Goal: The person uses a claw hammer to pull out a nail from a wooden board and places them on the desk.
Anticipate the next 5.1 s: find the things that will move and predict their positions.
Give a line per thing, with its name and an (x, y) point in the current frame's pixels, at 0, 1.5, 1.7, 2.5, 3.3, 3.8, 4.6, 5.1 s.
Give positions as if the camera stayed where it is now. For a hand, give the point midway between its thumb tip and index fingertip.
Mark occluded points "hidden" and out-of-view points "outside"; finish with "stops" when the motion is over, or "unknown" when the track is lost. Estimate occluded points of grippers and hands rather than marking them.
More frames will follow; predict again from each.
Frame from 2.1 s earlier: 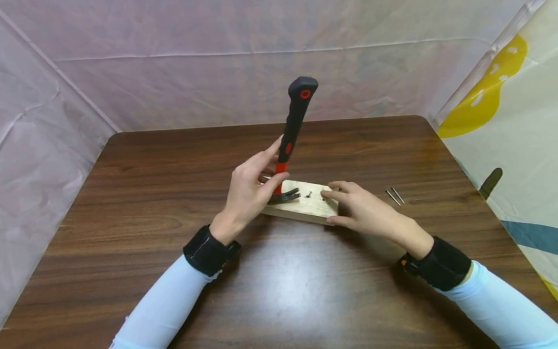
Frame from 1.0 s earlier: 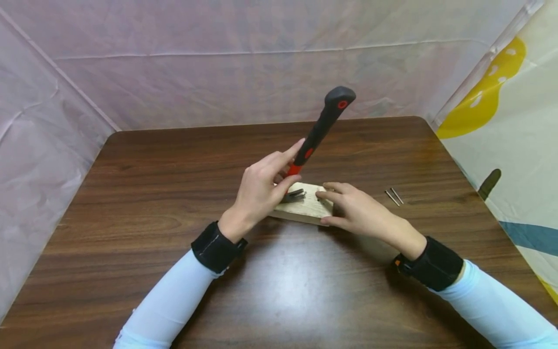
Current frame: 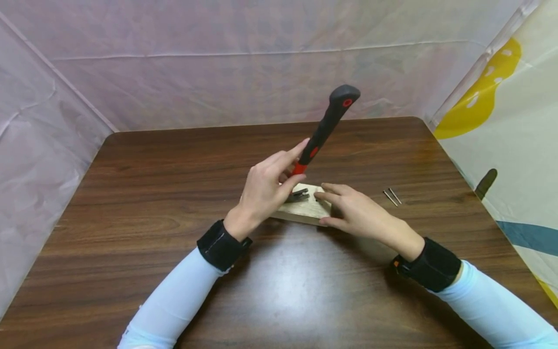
black and red claw hammer: (315, 147) (297, 146) (296, 146) (282, 146) (271, 146) (259, 146) (241, 147) (242, 146)
steel nail: (304, 196) (297, 194) (296, 193) (291, 192) (289, 190) stops
left hand: (304, 160) (291, 162) (290, 162) (282, 163) (277, 162) (270, 161) (257, 161) (258, 160)
right hand: (315, 208) (313, 208) (313, 209) (312, 211) (313, 211) (313, 211) (311, 210) (306, 195)

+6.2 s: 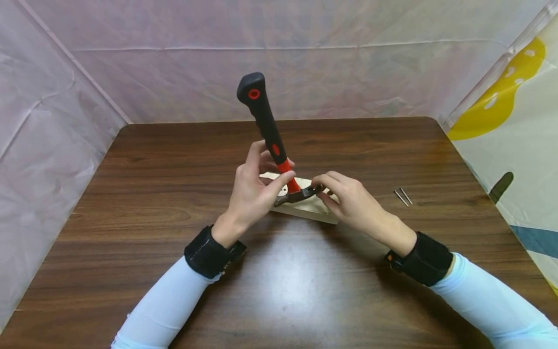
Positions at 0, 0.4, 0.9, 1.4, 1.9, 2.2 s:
right hand: (312, 190) (312, 192) (314, 192) (318, 188) (335, 182) (346, 179)

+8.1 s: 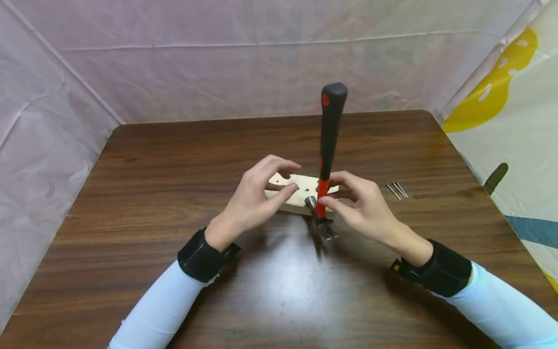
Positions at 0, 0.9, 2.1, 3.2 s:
black and red claw hammer: (327, 162) (360, 150) (363, 160) (361, 171)
left hand: (296, 178) (268, 187) (259, 190) (258, 190)
right hand: (318, 194) (359, 178) (365, 180) (364, 187)

